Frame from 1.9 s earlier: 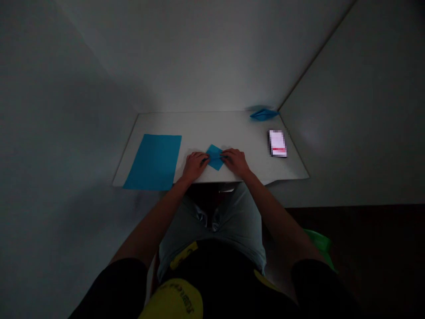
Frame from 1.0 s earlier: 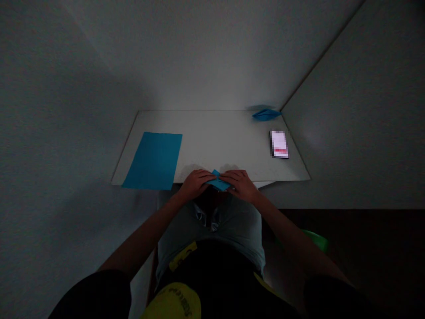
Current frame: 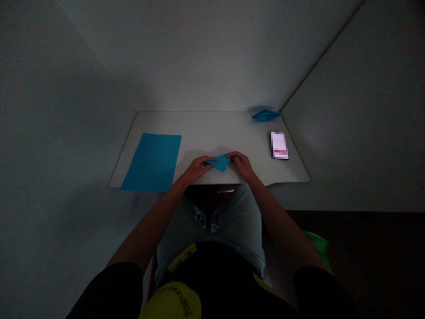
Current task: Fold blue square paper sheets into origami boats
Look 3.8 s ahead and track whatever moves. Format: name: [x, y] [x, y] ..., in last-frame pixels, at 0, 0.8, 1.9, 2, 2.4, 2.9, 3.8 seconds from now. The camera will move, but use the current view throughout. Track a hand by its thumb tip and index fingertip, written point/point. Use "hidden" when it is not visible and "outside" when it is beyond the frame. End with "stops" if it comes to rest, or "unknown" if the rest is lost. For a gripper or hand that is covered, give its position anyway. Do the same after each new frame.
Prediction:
blue origami paper: [221, 162] [217, 157] [218, 158] [217, 159] [217, 160] [216, 152] [215, 158]
left hand: [213, 165]/[216, 161] [219, 168]/[217, 154] [213, 160]/[212, 159] [215, 162]/[212, 155] [214, 156]/[214, 157] [200, 147]/[198, 155] [203, 151]/[208, 158]
right hand: [231, 155]/[227, 158] [214, 162]/[217, 152] [223, 161]/[219, 158] [221, 161]/[219, 154] [222, 157]/[222, 160] [232, 151]/[234, 153] [225, 156]/[224, 154]

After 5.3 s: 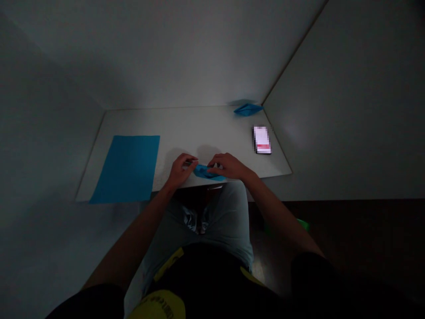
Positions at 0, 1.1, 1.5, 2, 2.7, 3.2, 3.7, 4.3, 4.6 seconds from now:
blue origami paper: [207, 172] [211, 182] [224, 151] [245, 116] stops
blue origami paper: [128, 167] [128, 167] [128, 167] [128, 167] [130, 167] [184, 166] [198, 164] [195, 161] [198, 160]
left hand: [198, 162]/[197, 161] [199, 164]/[198, 162] [196, 161]/[196, 157] [197, 162]/[196, 163] [144, 199]/[131, 177] [176, 193]/[189, 187] [181, 186]/[179, 175] [193, 169]/[193, 158] [195, 167]/[190, 151]
right hand: [207, 171]/[206, 170] [212, 179]/[207, 179] [230, 149]/[226, 149] [253, 115]/[251, 113] [220, 173]/[218, 170] [203, 187]/[192, 172] [214, 173]/[217, 177] [201, 172]/[195, 161] [207, 172]/[206, 158]

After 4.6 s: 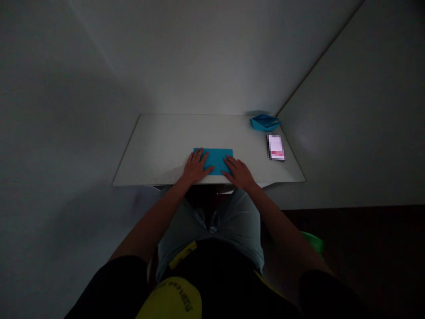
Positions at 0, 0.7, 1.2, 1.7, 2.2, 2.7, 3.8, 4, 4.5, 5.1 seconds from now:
blue origami paper: [215, 161] [218, 163] [217, 166] [221, 167] [218, 168] [220, 171] [219, 173] [218, 175] [218, 165] [219, 178]
left hand: [212, 167]/[208, 153] [200, 158]/[198, 164] [208, 170]/[214, 161] [219, 175]/[220, 163] [219, 181]/[220, 169] [217, 183]/[219, 174] [210, 187]/[214, 175] [204, 185]/[210, 180] [203, 163]/[202, 154] [202, 188]/[207, 177]
right hand: [223, 173]/[223, 160] [236, 158]/[232, 158] [223, 168]/[220, 159] [225, 167]/[219, 162] [221, 165]/[216, 156] [227, 185]/[225, 174] [228, 187]/[224, 175] [233, 185]/[225, 180] [230, 160]/[228, 155] [230, 184]/[225, 173]

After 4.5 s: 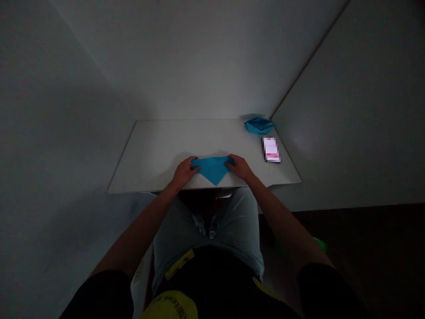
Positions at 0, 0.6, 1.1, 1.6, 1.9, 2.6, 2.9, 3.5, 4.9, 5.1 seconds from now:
blue origami paper: [214, 168] [215, 182] [215, 182] [215, 185] [214, 184] [215, 174] [216, 175] [218, 179] [214, 162] [214, 162]
left hand: [199, 167]/[198, 158] [198, 192]/[203, 181] [200, 184]/[201, 172] [198, 185]/[197, 172] [198, 184]/[198, 175] [195, 172]/[199, 170] [197, 181]/[202, 174] [202, 189]/[204, 181] [202, 169]/[199, 168] [202, 169]/[198, 168]
right hand: [225, 163]/[224, 159] [227, 188]/[221, 176] [232, 188]/[228, 179] [233, 185]/[229, 183] [232, 184]/[229, 180] [231, 166]/[228, 165] [232, 170]/[226, 167] [226, 190]/[227, 169] [228, 167]/[229, 162] [227, 168]/[229, 161]

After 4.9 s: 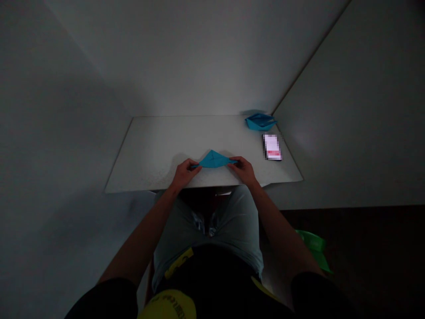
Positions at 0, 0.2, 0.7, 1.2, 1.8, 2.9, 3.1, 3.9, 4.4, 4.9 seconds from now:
blue origami paper: [214, 160] [214, 160] [215, 162] [210, 163] [215, 169] [220, 163] [221, 164] [216, 161] stops
left hand: [201, 167]/[198, 166] [201, 167]/[197, 166] [200, 162]/[196, 166] [206, 172]/[201, 161] [207, 164]/[208, 158] [212, 161]/[213, 159] [215, 165]/[213, 164] [218, 172]/[215, 155] [218, 170]/[216, 153] [214, 169]/[214, 153]
right hand: [228, 165]/[229, 159] [227, 166]/[229, 159] [226, 164]/[228, 158] [217, 171]/[210, 166] [220, 163]/[218, 157] [227, 157]/[225, 157] [229, 159]/[225, 159] [211, 164]/[212, 159] [214, 163]/[213, 157] [213, 162]/[214, 156]

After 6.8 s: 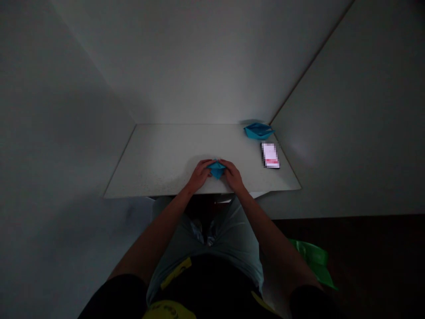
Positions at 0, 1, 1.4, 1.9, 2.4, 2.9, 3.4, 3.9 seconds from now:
blue origami paper: [216, 169] [213, 172] [209, 162] [207, 163] [207, 168] [225, 170] [247, 141] [256, 140]
left hand: [210, 169]/[215, 161] [211, 162]/[210, 164] [189, 155]/[190, 159] [205, 162]/[201, 161] [199, 156]/[199, 160] [215, 157]/[212, 159] [203, 175]/[202, 169] [202, 179]/[199, 172]
right hand: [224, 168]/[218, 161] [216, 164]/[217, 168] [227, 158]/[228, 161] [223, 163]/[228, 164] [212, 173]/[214, 173] [229, 173]/[229, 172] [251, 146]/[253, 146] [260, 135]/[258, 134]

